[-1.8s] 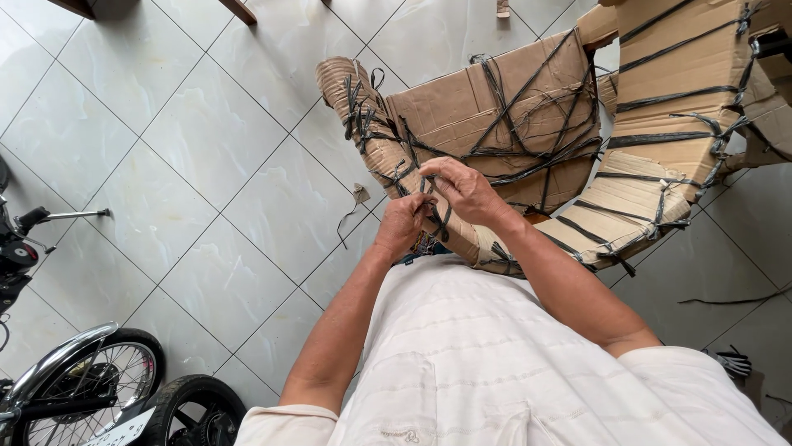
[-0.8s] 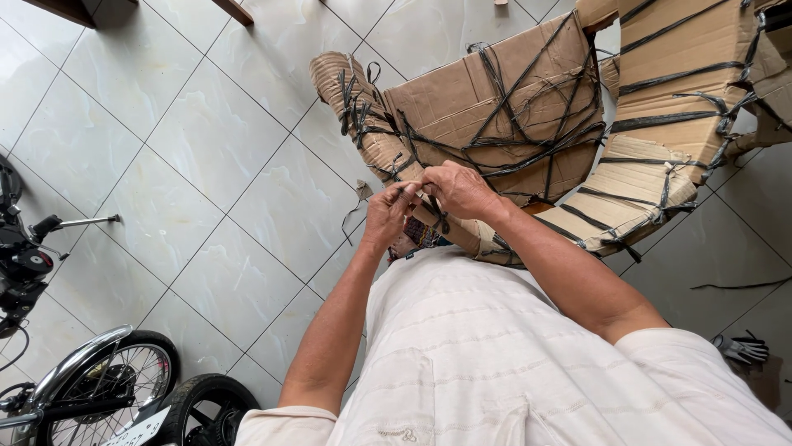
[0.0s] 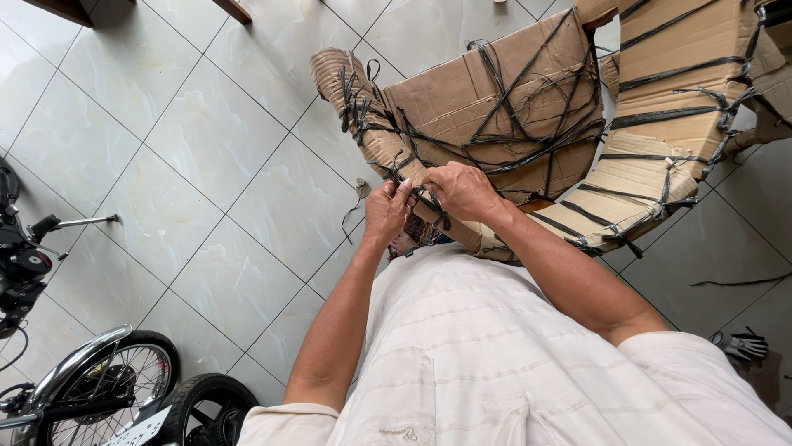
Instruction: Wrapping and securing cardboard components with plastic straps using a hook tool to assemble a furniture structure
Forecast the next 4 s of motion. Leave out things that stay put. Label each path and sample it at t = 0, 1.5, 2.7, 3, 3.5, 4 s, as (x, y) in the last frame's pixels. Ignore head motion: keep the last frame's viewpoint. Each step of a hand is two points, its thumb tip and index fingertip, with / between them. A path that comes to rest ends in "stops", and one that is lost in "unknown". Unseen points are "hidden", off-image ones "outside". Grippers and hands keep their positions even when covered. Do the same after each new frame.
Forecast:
left hand: (409, 181)/(414, 198) (393, 177)/(397, 181) (400, 201)/(402, 214) (411, 184)/(420, 189) (416, 192)/(419, 192) (412, 182)/(415, 185)
right hand: (427, 184)/(432, 190) (411, 203)/(415, 204) (445, 171)/(452, 178) (437, 180)/(443, 184) (422, 166)/(414, 169) (420, 184)/(418, 190)

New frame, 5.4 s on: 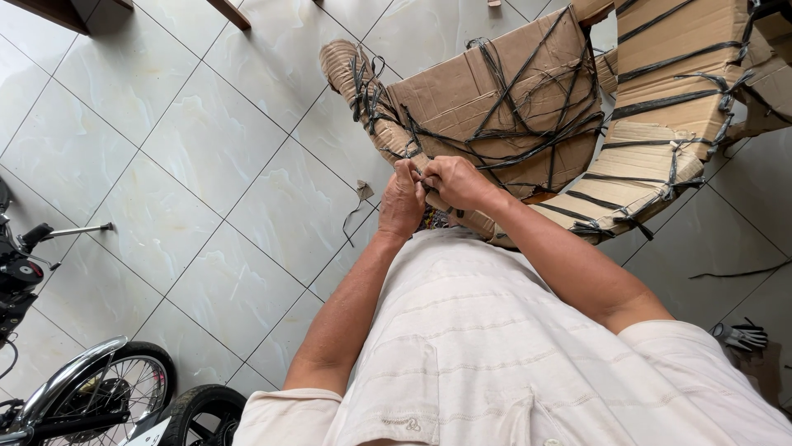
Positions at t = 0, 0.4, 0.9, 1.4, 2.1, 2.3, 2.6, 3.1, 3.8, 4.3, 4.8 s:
long black plastic strap: (547, 144) (547, 144) (547, 144) (547, 144) (547, 144) (547, 144) (522, 146) (562, 83) (623, 75) (589, 182) (564, 163)
left hand: (417, 185)/(413, 171) (426, 192)/(420, 186) (420, 188)/(414, 191) (397, 170)/(373, 164) (380, 136)/(344, 130) (382, 133)/(345, 125) (382, 130)/(345, 123) (388, 125)/(349, 125) (398, 211)/(393, 199) (517, 162)/(535, 164) (445, 191)/(462, 189)
right hand: (425, 179)/(427, 182) (426, 180)/(428, 187) (423, 176)/(428, 178) (518, 145)/(512, 146) (483, 182)/(479, 177) (478, 178)/(472, 172) (480, 166)/(476, 164) (574, 89)/(581, 67) (634, 92)/(616, 100) (630, 192)/(626, 200) (696, 123)/(694, 135)

